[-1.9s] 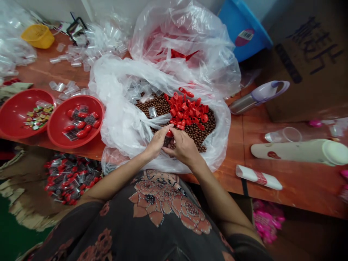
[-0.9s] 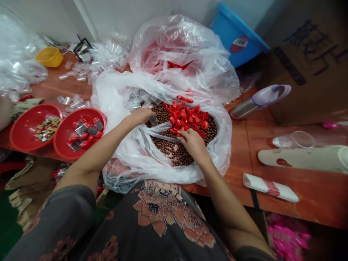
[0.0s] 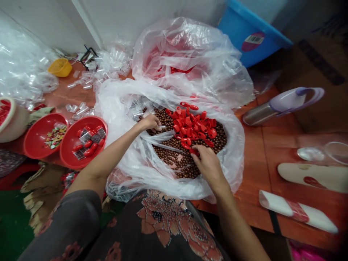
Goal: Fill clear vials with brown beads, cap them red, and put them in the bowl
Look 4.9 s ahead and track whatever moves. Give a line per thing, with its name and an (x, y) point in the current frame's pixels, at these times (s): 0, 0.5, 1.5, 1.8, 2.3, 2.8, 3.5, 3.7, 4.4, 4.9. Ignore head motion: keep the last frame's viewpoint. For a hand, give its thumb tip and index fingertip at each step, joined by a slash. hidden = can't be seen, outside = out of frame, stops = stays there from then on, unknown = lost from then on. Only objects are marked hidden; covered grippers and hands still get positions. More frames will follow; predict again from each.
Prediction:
clear plastic vial: (162, 128) (169, 123) (172, 152) (172, 157) (169, 156) (166, 165) (167, 168) (165, 168) hidden hidden
red plastic cap: (192, 150) (195, 148) (188, 147) (187, 149) (170, 149) (164, 153) (166, 158) (164, 160) hidden hidden
left hand: (161, 131)/(161, 127) (169, 128)/(165, 122) (170, 159)/(174, 150) (170, 164)/(176, 153) (170, 163)/(173, 153) (155, 140)/(175, 149) (164, 148)/(172, 148) (163, 151)/(170, 148) (125, 113)/(128, 114) (142, 118)/(143, 118)
right hand: (194, 153)/(191, 149) (192, 153)/(195, 141) (185, 150)/(187, 142) (186, 150)/(186, 141) (174, 158)/(169, 146) (165, 168)/(164, 153) (161, 170)/(164, 152) (158, 171)/(160, 155) (176, 142)/(173, 133) (182, 136)/(181, 135)

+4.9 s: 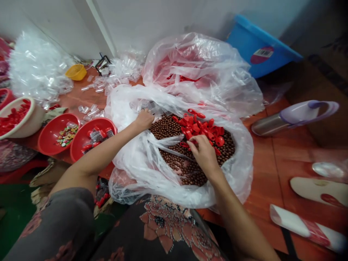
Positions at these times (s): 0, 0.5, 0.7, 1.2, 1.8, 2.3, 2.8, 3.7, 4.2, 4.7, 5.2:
clear plastic vial: hidden (159, 129) (168, 130) (173, 131) (166, 130) (178, 130) (175, 134) (181, 162) (183, 165) stops
red plastic cap: (191, 141) (195, 154) (195, 154) (192, 154) (199, 154) (195, 156) (194, 152) (182, 155) stops
left hand: (150, 122)/(151, 121) (160, 133)/(163, 126) (170, 135)/(170, 128) (174, 133)/(173, 129) (168, 134)/(168, 129) (178, 133)/(177, 129) (174, 136)/(175, 130) (182, 168)/(185, 161) (183, 169)/(184, 159) (183, 170)/(186, 159) (184, 173)/(187, 158)
right hand: (189, 141)/(188, 140) (198, 160)/(193, 152) (198, 160)/(193, 153) (193, 159)/(190, 151) (197, 156)/(200, 150) (200, 157)/(196, 151) (199, 157)/(198, 148) (180, 169)/(184, 154) (179, 170)/(184, 153) (189, 162)/(185, 154) (191, 161)/(189, 155)

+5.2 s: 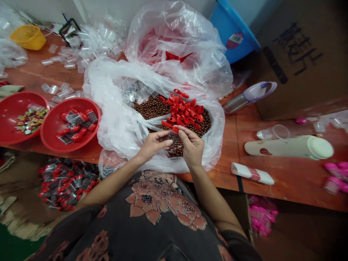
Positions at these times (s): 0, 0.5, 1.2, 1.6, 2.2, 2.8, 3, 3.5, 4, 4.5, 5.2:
clear plastic vial: (171, 137) (170, 135) (166, 139) (169, 140) (172, 139) (165, 144) (165, 146) (163, 148) hidden hidden hidden
red plastic cap: (172, 128) (171, 127) (167, 131) (170, 132) (172, 130) (164, 135) (166, 138) (162, 141) hidden hidden hidden
left hand: (174, 142)/(176, 130) (170, 138)/(171, 130) (166, 140)/(166, 132) (169, 142)/(170, 135) (172, 141)/(171, 134) (164, 127)/(173, 137) (167, 134)/(172, 136) (163, 135)/(166, 132) (68, 94)/(70, 99) (142, 96)/(143, 93) (151, 110)/(144, 108)
right hand: (180, 131)/(178, 126) (181, 136)/(179, 122) (175, 139)/(173, 139) (170, 144)/(170, 132) (169, 145)/(173, 128) (167, 150)/(167, 132) (162, 152)/(168, 129) (156, 155)/(159, 138) (170, 131)/(168, 123) (172, 125)/(171, 119) (185, 137)/(182, 130)

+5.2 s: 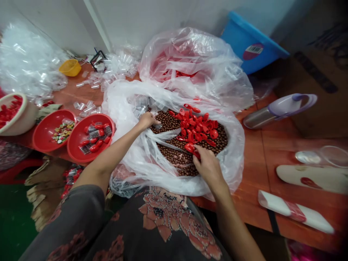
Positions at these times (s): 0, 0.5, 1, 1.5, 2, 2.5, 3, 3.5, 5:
clear plastic vial: (157, 125) (167, 125) (171, 127) (173, 148) (175, 153) (172, 160) (172, 161) (171, 162) hidden
red plastic cap: (192, 149) (192, 149) (190, 146) (198, 144) (180, 147) (174, 152) (174, 152) (170, 154) hidden
left hand: (161, 124)/(154, 122) (172, 124)/(167, 121) (170, 129)/(170, 127) (173, 153)/(176, 144) (175, 158)/(179, 148) (172, 143)/(181, 145) (167, 140)/(182, 147) (169, 146)/(177, 146) (130, 104)/(135, 104)
right hand: (196, 155)/(193, 146) (195, 159)/(193, 145) (188, 150)/(189, 145) (187, 145)/(194, 138) (178, 158)/(178, 146) (171, 166)/(175, 148) (167, 168)/(172, 147) (165, 167)/(166, 149) (169, 153)/(166, 145)

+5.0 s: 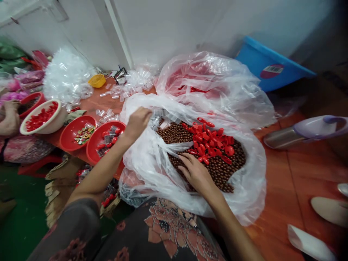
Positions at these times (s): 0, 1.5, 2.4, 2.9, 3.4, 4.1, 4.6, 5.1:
clear plastic vial: hidden (188, 136) (183, 157) (187, 162) (178, 157) (182, 161) (183, 166) (186, 170)
red plastic cap: hidden hidden hidden hidden (203, 159) (206, 152) (190, 163) (192, 167)
left hand: (148, 115)/(151, 115) (188, 138)/(187, 134) (181, 162)/(184, 154) (186, 169)/(189, 158) (179, 163)/(179, 153) (183, 168)/(185, 158) (187, 173)/(189, 162) (188, 178)/(191, 165)
right hand: (181, 166)/(178, 156) (208, 160)/(201, 153) (190, 156)/(183, 148) (196, 159)/(194, 160) (210, 158)/(206, 155) (203, 155)/(208, 146) (191, 171)/(187, 156) (192, 176)/(191, 164)

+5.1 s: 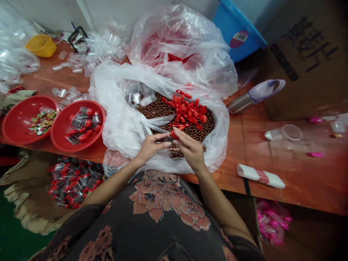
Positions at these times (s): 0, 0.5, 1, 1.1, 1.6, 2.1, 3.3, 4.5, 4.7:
clear plastic vial: (169, 139) (168, 142) (169, 144) (170, 144) (163, 148) (131, 137) hidden hidden hidden
red plastic cap: (175, 134) (171, 138) (176, 139) (175, 138) (164, 141) (132, 130) hidden hidden hidden
clear plastic vial: hidden hidden hidden hidden hidden hidden (145, 127) (176, 142) (182, 142)
clear plastic vial: hidden hidden hidden hidden hidden hidden (184, 129) (155, 111) (155, 111)
left hand: (172, 144)/(173, 134) (170, 145)/(171, 138) (169, 144)/(170, 133) (170, 145)/(171, 134) (162, 131)/(171, 132) (127, 121)/(136, 120) (153, 132)/(151, 125) (179, 143)/(177, 142) (186, 143)/(183, 141)
right hand: (174, 142)/(173, 131) (174, 142)/(171, 136) (175, 142)/(177, 135) (178, 140)/(180, 132) (158, 153)/(162, 134) (138, 151)/(140, 127) (180, 130)/(179, 126) (205, 138)/(201, 133) (203, 145)/(199, 141)

